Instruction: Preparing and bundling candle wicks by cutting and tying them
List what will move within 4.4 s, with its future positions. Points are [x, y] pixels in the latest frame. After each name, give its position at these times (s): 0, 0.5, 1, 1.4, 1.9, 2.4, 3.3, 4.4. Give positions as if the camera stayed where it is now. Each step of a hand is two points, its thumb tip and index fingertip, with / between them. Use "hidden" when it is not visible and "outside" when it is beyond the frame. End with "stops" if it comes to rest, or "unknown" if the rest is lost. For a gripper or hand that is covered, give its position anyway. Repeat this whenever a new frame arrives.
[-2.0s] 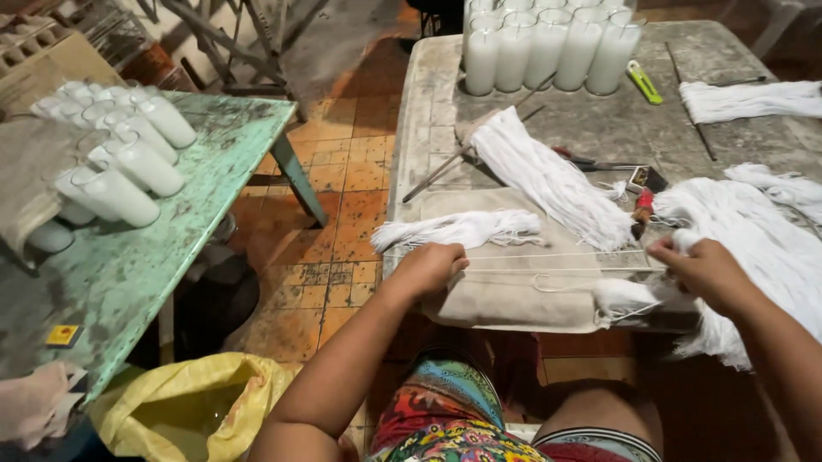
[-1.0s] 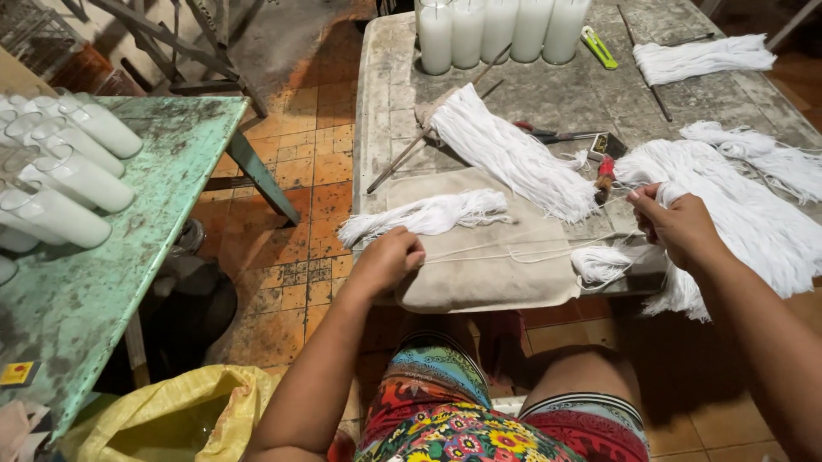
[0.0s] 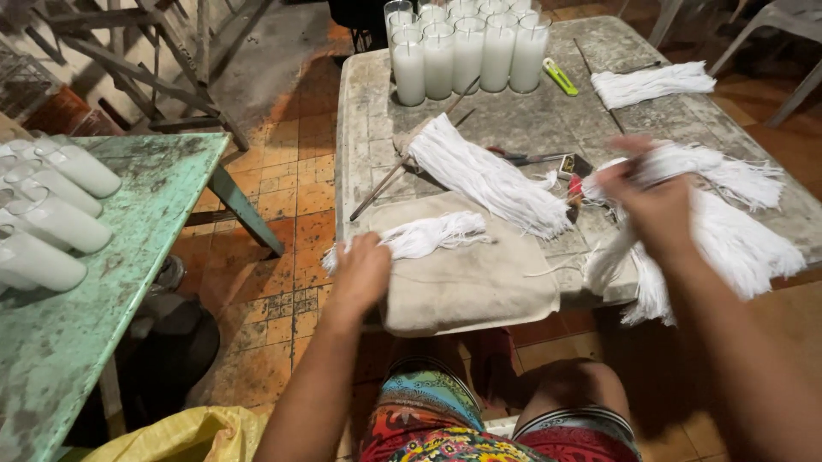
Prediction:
small bundle of white wicks: [622, 241] [542, 231] [502, 267] [519, 276] [518, 270] [536, 241] [568, 249] [566, 264]
white wick strand: [552, 269] [496, 227] [484, 230] [489, 231] [491, 231] hidden hidden hidden
white wick strand: hidden hidden hidden hidden hidden hidden [479, 224] [504, 232]
left hand: [391, 257]/[397, 252] [486, 233]/[489, 226] [486, 224]/[485, 221] [491, 234]/[487, 229] [489, 228]/[486, 223] [507, 239]/[508, 231] [463, 223]/[464, 218] [452, 255]/[452, 259]
right hand: [589, 185]/[606, 148] [489, 230]/[501, 179] [482, 235]/[479, 235] [495, 222]/[493, 224] [503, 219]/[498, 224] [522, 222]/[525, 156] [489, 215]/[491, 212] [539, 219]/[539, 220]

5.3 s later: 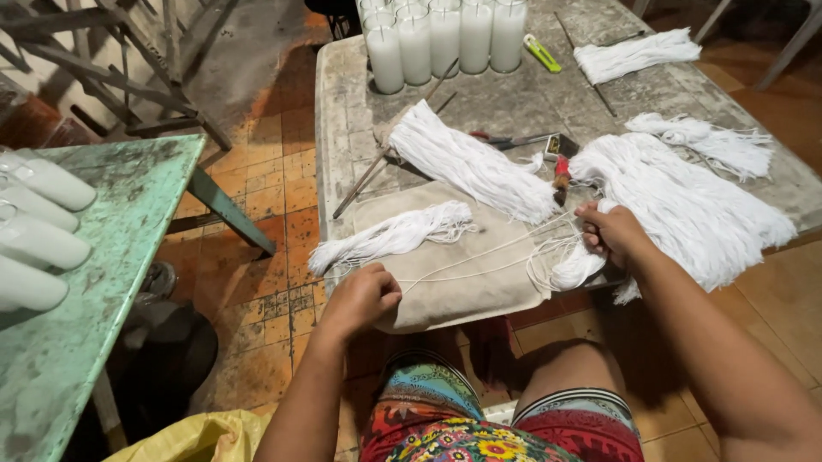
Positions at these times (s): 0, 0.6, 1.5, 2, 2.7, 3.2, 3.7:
small bundle of white wicks: [581, 261] [589, 264] hidden hidden [677, 270] [625, 306] [607, 288]
white wick strand: [485, 261] hidden hidden hidden hidden [623, 237] [599, 254]
left hand: [400, 297]/[395, 295] [374, 282]/[374, 278] unknown
right hand: [577, 210]/[581, 213] [608, 205]/[603, 209] unknown

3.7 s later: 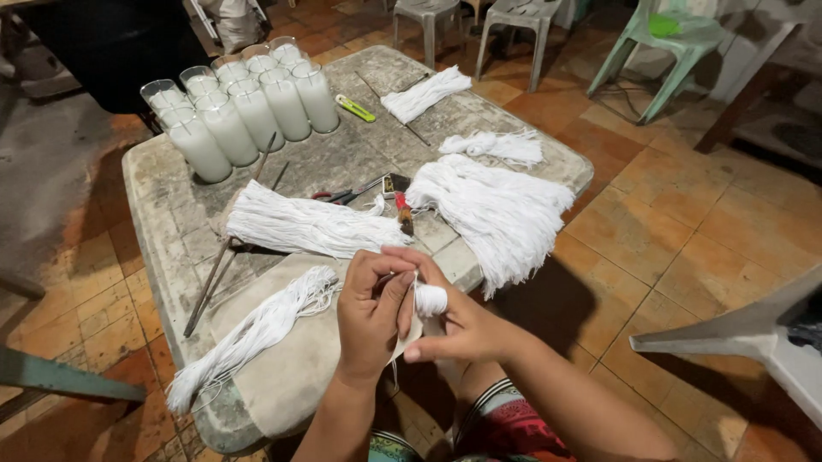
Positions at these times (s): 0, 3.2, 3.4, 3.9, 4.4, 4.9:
small bundle of white wicks: [424, 308] outside outside hidden hidden hidden
thin rod strung with white wicks: [421, 95] outside outside outside hidden hidden
right hand: [432, 246]/[435, 234] outside outside unknown

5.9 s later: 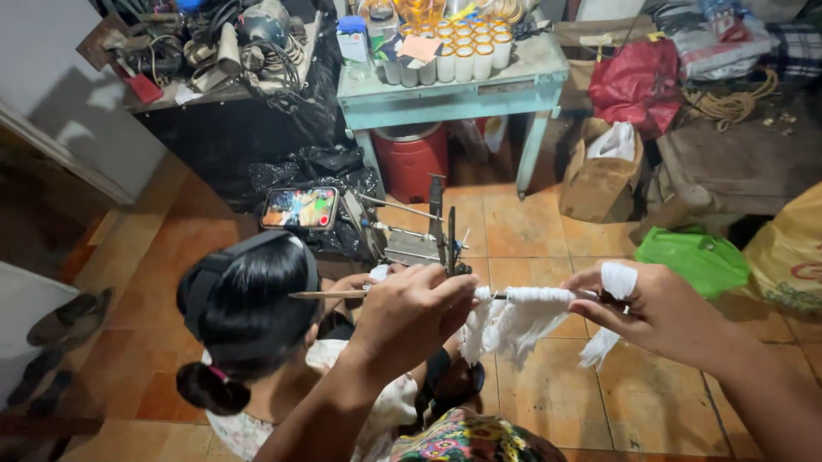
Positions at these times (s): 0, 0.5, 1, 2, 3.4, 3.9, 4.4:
small bundle of white wicks: [609, 327] [576, 246] [581, 221] [590, 229] outside hidden outside
thin rod strung with white wicks: [514, 314] [498, 249] [505, 229] [528, 213] outside outside outside
left hand: [473, 299]/[471, 288] [479, 234]/[461, 236] [482, 214]/[468, 218] [542, 205]/[549, 174] outside outside outside
right hand: [576, 306]/[564, 293] [558, 242]/[549, 231] [560, 221]/[552, 216] [561, 217]/[562, 194] outside unknown

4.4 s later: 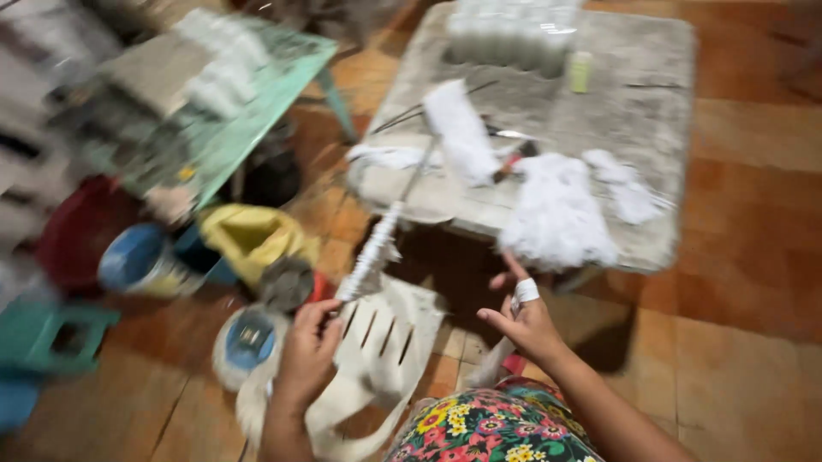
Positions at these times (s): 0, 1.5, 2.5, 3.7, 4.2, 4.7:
small bundle of white wicks: [514, 321] hidden hidden hidden hidden [478, 292]
thin rod strung with white wicks: [372, 250] [616, 190] stops
left hand: [339, 324]/[343, 307] [556, 172]/[567, 162] unknown

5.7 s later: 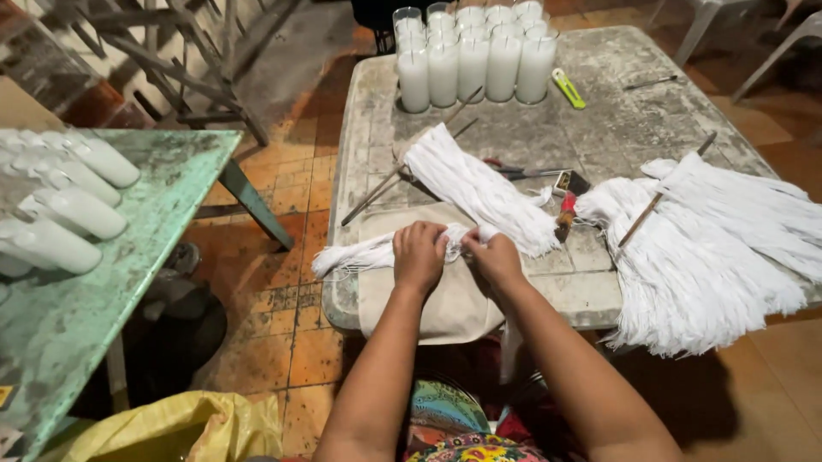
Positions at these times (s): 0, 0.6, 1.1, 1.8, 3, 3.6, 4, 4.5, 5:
small bundle of white wicks: [510, 327] [540, 292] [563, 290] [681, 345] [586, 321] [586, 319] [605, 316] [567, 285] [517, 311]
white wick strand: hidden hidden [495, 286] [553, 296] [480, 281] [490, 286] [499, 278] [455, 298] [481, 291]
left hand: [448, 237]/[444, 230] [453, 246]/[444, 234] [536, 331]/[550, 331] [429, 217]/[437, 215] [350, 285]/[352, 276] [403, 300]/[400, 299] [390, 298]/[388, 301] [409, 280]/[414, 264] [480, 295]/[477, 293]
right hand: [460, 239]/[463, 240] [531, 224]/[531, 228] [537, 243]/[538, 245] [665, 300]/[659, 303] [601, 256]/[604, 263] [596, 257]/[598, 263] [634, 259]/[632, 261] [534, 280]/[537, 277] [490, 291]/[490, 286]

